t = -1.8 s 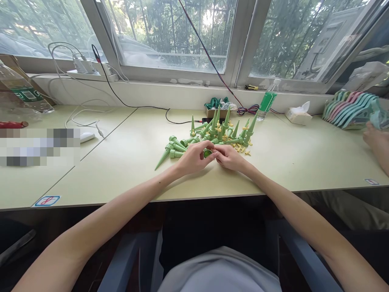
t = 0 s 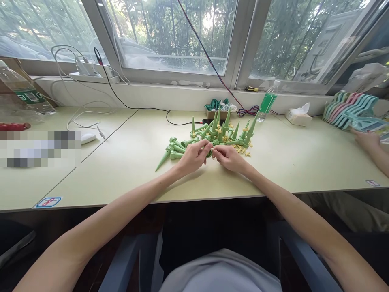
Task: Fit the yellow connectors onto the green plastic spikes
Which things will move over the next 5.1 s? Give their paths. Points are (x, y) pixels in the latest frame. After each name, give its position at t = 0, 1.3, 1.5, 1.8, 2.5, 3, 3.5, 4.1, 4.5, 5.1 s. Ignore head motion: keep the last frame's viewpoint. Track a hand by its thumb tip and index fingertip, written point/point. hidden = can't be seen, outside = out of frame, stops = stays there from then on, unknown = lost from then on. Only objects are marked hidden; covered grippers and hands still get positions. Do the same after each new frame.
green plastic spike: (208, 153) (206, 152) (206, 152) (208, 149) (207, 145) (192, 132) (199, 138) stops
left hand: (213, 145)/(211, 153) (212, 154)/(214, 153) (212, 155)/(215, 153) (212, 154)/(214, 145) (213, 153)/(211, 151) (197, 140)/(195, 139) (201, 143)/(201, 142) (205, 146)/(202, 140) (205, 145)/(195, 147) (206, 143)/(198, 147)
right hand: (212, 151)/(216, 160) (212, 152)/(217, 159) (212, 151)/(217, 160) (213, 151)/(218, 158) (214, 151)/(215, 157) (199, 138)/(200, 140) (203, 139)/(208, 146) (204, 133)/(209, 143) (204, 133)/(206, 143) (202, 134)/(207, 146)

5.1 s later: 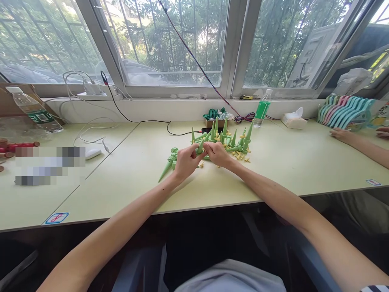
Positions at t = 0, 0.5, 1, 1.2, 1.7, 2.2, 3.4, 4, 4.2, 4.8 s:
green plastic spike: (201, 147) (199, 148) (198, 147) (199, 147) (199, 147) (199, 146) (194, 144) (194, 142) (197, 147) (196, 148)
left hand: (207, 152)/(199, 156) (206, 155)/(194, 157) (205, 154)/(195, 157) (205, 154)/(196, 156) (206, 154)/(197, 155) (207, 152)/(195, 156) (203, 146)/(191, 156) (201, 144)/(192, 155) (193, 139)/(194, 153) (196, 141)/(194, 151)

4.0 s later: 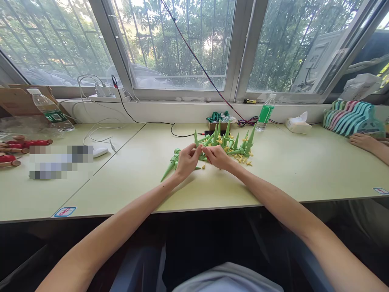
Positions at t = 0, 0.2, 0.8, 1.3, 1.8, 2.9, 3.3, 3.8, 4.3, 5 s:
green plastic spike: (197, 144) (199, 149) (199, 149) (200, 151) (201, 152) (204, 151) (203, 148) (202, 148) (202, 150) (202, 145)
left hand: (204, 145)/(194, 156) (196, 141)/(197, 155) (199, 143)/(197, 152) (200, 143)/(200, 148) (202, 146)/(201, 147) (206, 155)/(203, 150) (205, 153)/(202, 145) (200, 143)/(199, 155) (203, 144)/(203, 155) (206, 151)/(203, 154)
right hand: (202, 148)/(210, 160) (202, 147)/(210, 159) (202, 147)/(208, 157) (204, 148)/(209, 158) (206, 146)/(210, 159) (206, 142)/(214, 163) (206, 141)/(212, 161) (207, 141)/(209, 155) (205, 144)/(209, 155) (205, 144)/(211, 155)

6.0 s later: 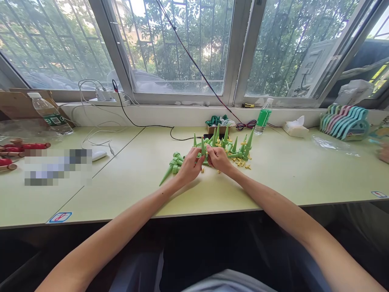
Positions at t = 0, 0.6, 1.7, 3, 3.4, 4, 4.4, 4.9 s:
green plastic spike: (203, 148) (201, 151) (200, 152) stops
left hand: (205, 156)/(206, 157) (205, 157)/(205, 148) (206, 160)/(206, 149) (202, 167)/(206, 158) (203, 167)/(209, 160) (203, 165)/(207, 158) (203, 163)/(205, 158) (203, 162)/(203, 159)
right hand: (205, 144)/(211, 163) (203, 145)/(208, 163) (201, 150)/(207, 165) (198, 158)/(206, 167) (194, 162)/(206, 167) (198, 159)/(206, 166) stops

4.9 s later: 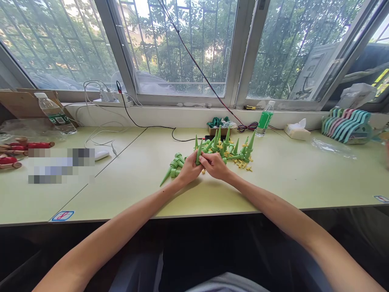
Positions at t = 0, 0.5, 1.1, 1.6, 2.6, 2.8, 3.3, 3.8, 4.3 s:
small yellow connector: (203, 172) (203, 172) (203, 172) (203, 172) (203, 165) (205, 158) stops
left hand: (204, 163)/(205, 160) (204, 163)/(204, 160) (203, 157)/(206, 156) (201, 150)/(199, 155) (201, 150)/(195, 159) (202, 151)/(196, 160) (206, 159)/(203, 164) (207, 164)/(200, 167) (206, 161)/(202, 161)
right hand: (200, 158)/(207, 166) (200, 157)/(206, 166) (203, 153)/(210, 162) (201, 156)/(208, 163) (205, 165)/(207, 169) (206, 158)/(207, 161) (209, 156)/(207, 158) stops

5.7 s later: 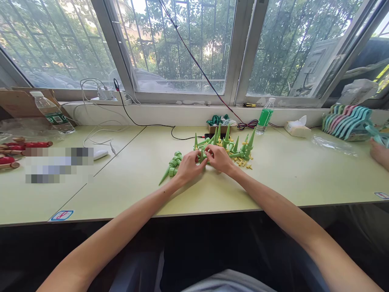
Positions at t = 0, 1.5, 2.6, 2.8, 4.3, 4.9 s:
green plastic spike: (202, 154) (200, 154) (195, 151) stops
left hand: (206, 159)/(200, 162) (204, 158)/(198, 163) (199, 153)/(198, 156) stops

